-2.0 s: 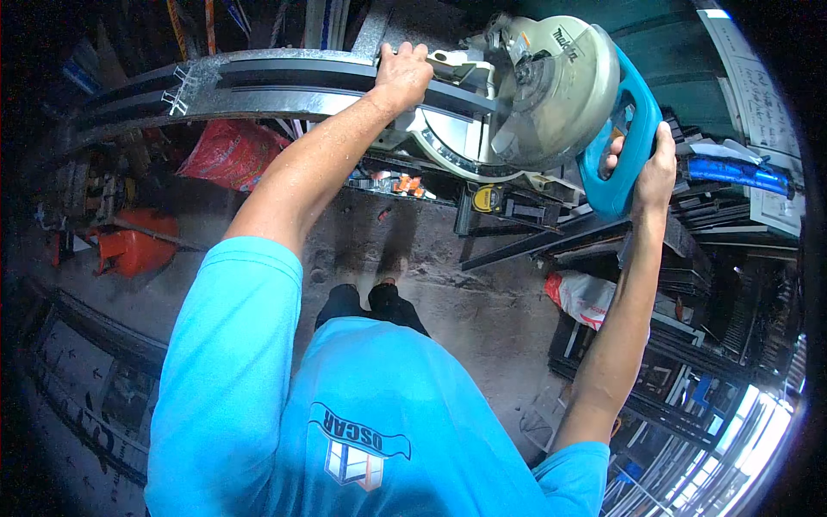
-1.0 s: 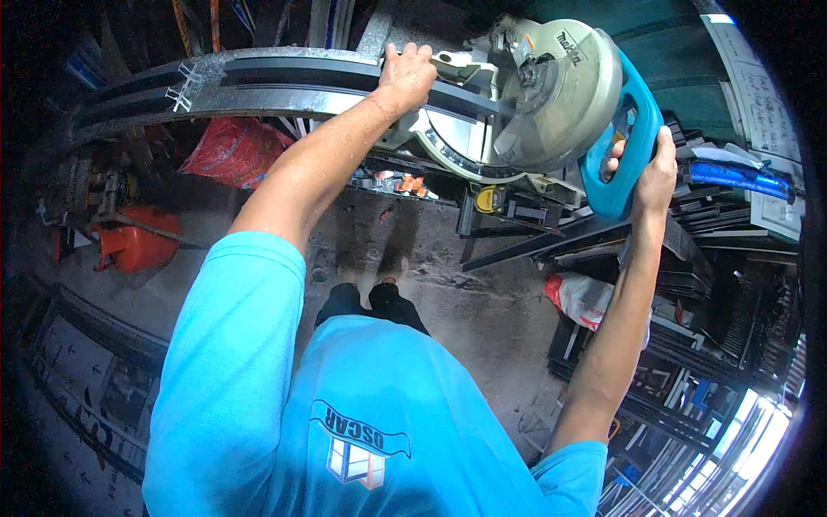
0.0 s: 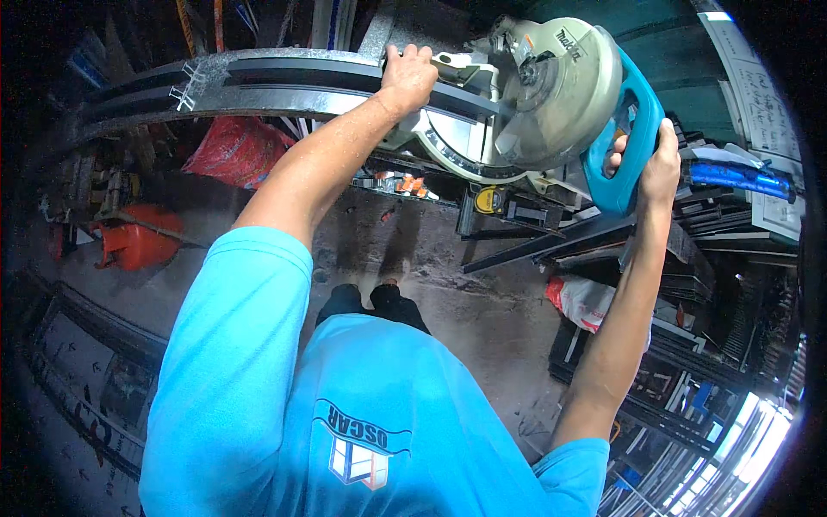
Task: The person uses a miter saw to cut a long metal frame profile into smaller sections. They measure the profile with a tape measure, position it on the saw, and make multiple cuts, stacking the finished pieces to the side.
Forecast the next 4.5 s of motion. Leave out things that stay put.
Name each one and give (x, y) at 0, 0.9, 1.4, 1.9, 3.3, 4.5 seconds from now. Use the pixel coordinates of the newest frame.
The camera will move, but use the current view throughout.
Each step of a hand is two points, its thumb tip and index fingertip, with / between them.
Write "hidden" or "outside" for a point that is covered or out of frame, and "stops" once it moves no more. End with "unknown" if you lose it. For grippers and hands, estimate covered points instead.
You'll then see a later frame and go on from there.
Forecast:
miter saw head with teal handle: (572, 102) (569, 105) (566, 106) (566, 105) (591, 75) (597, 81)
dark metal frame profile: (367, 79) (366, 79) (365, 79) (364, 79) outside (368, 78)
left hand: (415, 90)/(419, 79) (415, 90)/(420, 80) (415, 88)/(419, 79) (414, 90)/(419, 79) (318, 4)/outside (405, 95)/(420, 78)
right hand: (668, 121)/(624, 133) (660, 127)/(621, 135) (659, 131)/(616, 142) (657, 130)/(613, 141) (683, 53)/(638, 63) (695, 44)/(643, 49)

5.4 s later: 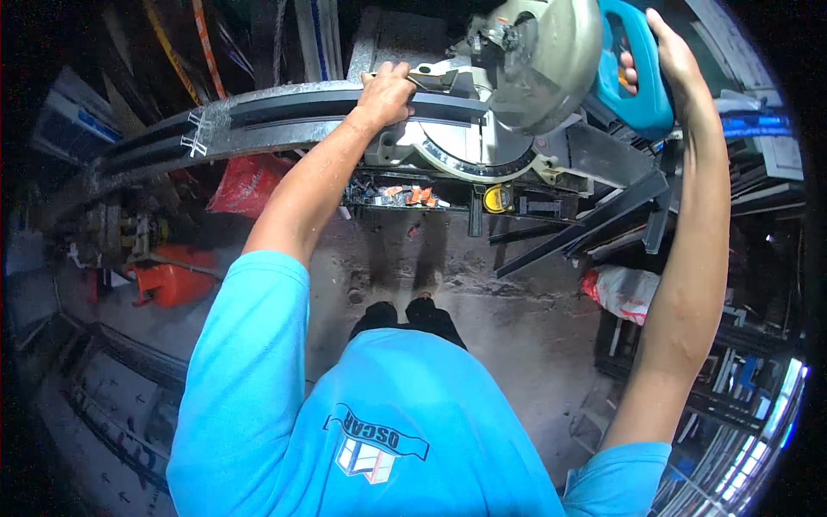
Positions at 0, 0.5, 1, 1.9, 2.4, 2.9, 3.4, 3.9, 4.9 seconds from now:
miter saw head with teal handle: (562, 54) (538, 75) (535, 83) (536, 84) (535, 83) (534, 85) (535, 84) (536, 85) (545, 63)
dark metal frame profile: (362, 102) (353, 105) (352, 105) (355, 105) (354, 103) (356, 103) (356, 104) (355, 103) (333, 117)
left hand: (407, 113)/(409, 94) (404, 112)/(408, 95) (405, 110)/(408, 96) (405, 108)/(410, 93) (405, 109)/(408, 95) (404, 108)/(408, 95) (402, 107)/(408, 96) (402, 107)/(408, 94) (378, 122)/(378, 101)
right hand: (643, 10)/(623, 41) (644, 57)/(608, 86) (637, 72)/(604, 94) (640, 73)/(599, 102) (640, 69)/(601, 99) (640, 74)/(600, 102) (636, 76)/(602, 102) (636, 81)/(595, 109) (629, 24)/(601, 55)

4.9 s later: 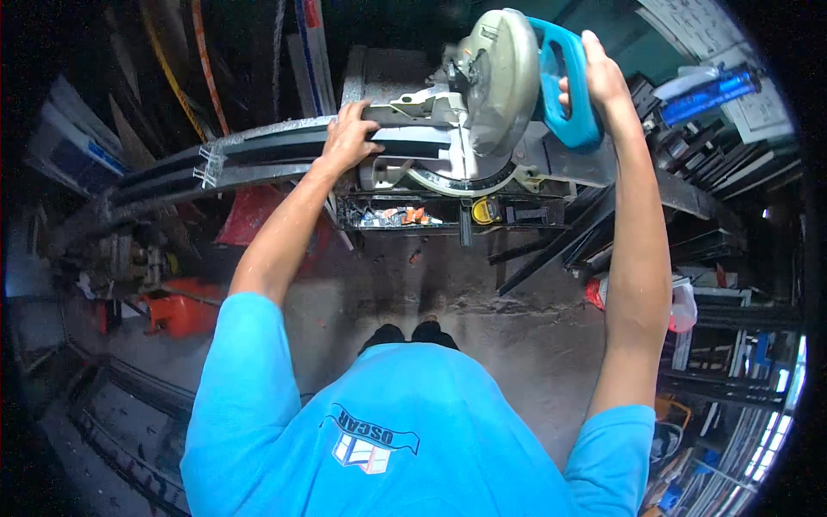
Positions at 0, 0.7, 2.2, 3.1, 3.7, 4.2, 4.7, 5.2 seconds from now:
miter saw head with teal handle: (514, 80) (525, 43) stops
dark metal frame profile: (336, 145) (402, 204) (326, 216) (351, 265) (391, 265) (365, 254) (362, 254) (370, 251)
yellow tape measure: (485, 211) (485, 211) (485, 211) (483, 198) (460, 252) (504, 270) (447, 283) (448, 286)
left hand: (377, 149)/(375, 129) (362, 211)/(374, 179) (314, 242)/(321, 209) (380, 262)/(360, 245) (426, 279)/(420, 256) (372, 249)/(388, 244) (351, 251)/(380, 232) (356, 251)/(372, 234)
right hand: (585, 31)/(566, 65) (452, 221)/(463, 187) (404, 290)/(401, 229) (473, 207)/(502, 184) (461, 261)/(450, 228) (497, 294)/(491, 255) (433, 297)/(427, 269) (432, 296)/(424, 269)

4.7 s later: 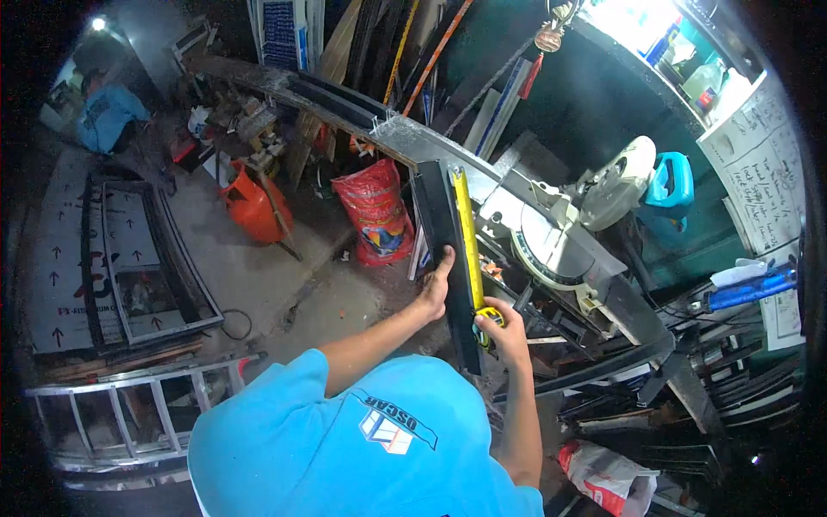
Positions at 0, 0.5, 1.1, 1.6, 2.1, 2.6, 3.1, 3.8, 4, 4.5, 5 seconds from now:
dark metal frame profile: (447, 258) (452, 263) (455, 264) (392, 249) (396, 248) (395, 248) (391, 238) (366, 223) (367, 226) (391, 224) (529, 284)
yellow tape measure: (487, 323) (487, 324) (491, 324) (524, 341) (515, 342) (511, 339) (511, 341) (542, 313) (531, 305) (538, 296) (543, 298)
left hand: (446, 247)/(466, 257) (446, 252)/(458, 256) (451, 249)/(469, 259) (348, 185)/(381, 192) (347, 182)/(382, 189) (346, 185)/(376, 193) (352, 184)/(379, 190) (349, 204)/(351, 207) (353, 202)/(352, 213) (374, 196)/(383, 204) (514, 303)/(521, 309)
right hand: (475, 319)/(483, 301) (476, 316)/(481, 299) (481, 318)/(485, 300) (509, 350)/(512, 328) (498, 349)/(503, 329) (494, 348)/(497, 327) (492, 351)/(497, 320) (529, 322)/(544, 304) (522, 312)/(531, 290) (522, 303)/(540, 290) (520, 379)/(545, 369)

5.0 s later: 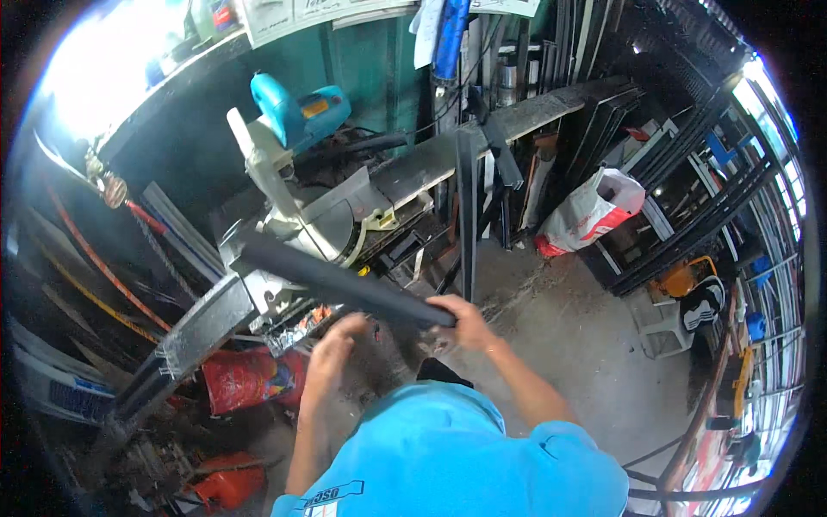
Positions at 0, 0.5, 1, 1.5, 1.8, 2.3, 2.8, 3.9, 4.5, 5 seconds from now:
dark metal frame profile: (342, 284) (527, 152) (497, 145) (489, 143) (506, 146) (493, 143) (502, 147) stops
dark metal profile with orange film: (140, 388) (140, 388) (140, 388) (140, 388) (140, 388) (140, 388) (143, 390) (290, 305) (246, 283) (240, 275)
left hand: (338, 341)/(351, 325) (351, 361)/(342, 353) (351, 362)/(341, 361) (361, 337)/(352, 336) (377, 292)/(361, 251) (224, 474)/(214, 415) (169, 378)/(161, 367) (305, 330)/(289, 283) (254, 284)/(261, 257) (264, 273)/(264, 245)
right hand: (431, 331)/(429, 301) (531, 163)/(538, 173) (504, 152)/(515, 159) (513, 143)/(510, 145) (530, 150)/(537, 148) (461, 191)/(465, 175) (435, 337)/(430, 326) (306, 280)/(303, 299) (360, 298)/(356, 307) (364, 313)/(361, 315)

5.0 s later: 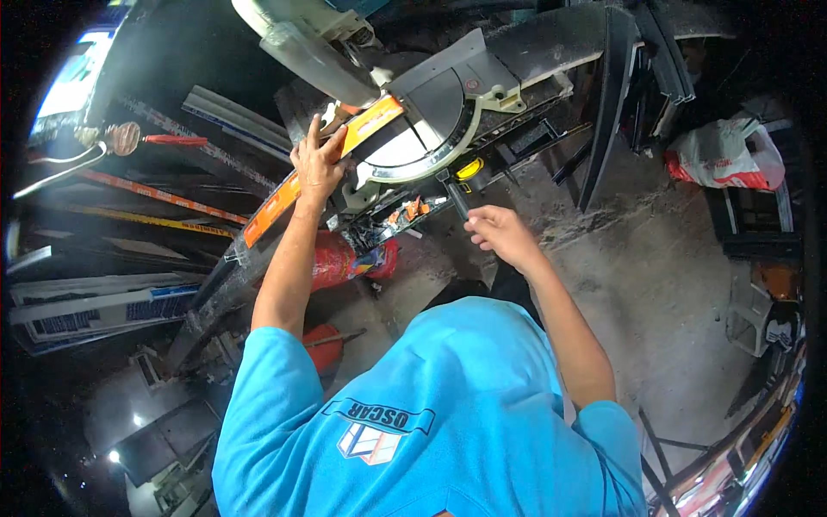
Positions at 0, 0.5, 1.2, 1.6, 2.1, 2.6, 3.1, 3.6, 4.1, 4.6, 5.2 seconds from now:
miter saw head with teal handle: (308, 36) (308, 36) (308, 36) (308, 36) (308, 36) (308, 36) (313, 27) (347, 45) (372, 63) stops
dark metal profile with orange film: (314, 165) (317, 162) (318, 161) (318, 160) (315, 162) (308, 176) stops
left hand: (346, 158)/(343, 126) (348, 153)/(344, 123) (349, 153)/(346, 124) (350, 153)/(346, 123) (350, 151)/(346, 122) (356, 146)/(355, 120) (361, 141)/(360, 116) stops
right hand: (471, 220)/(467, 218) (442, 230)/(442, 223) (442, 222)/(444, 216) stops

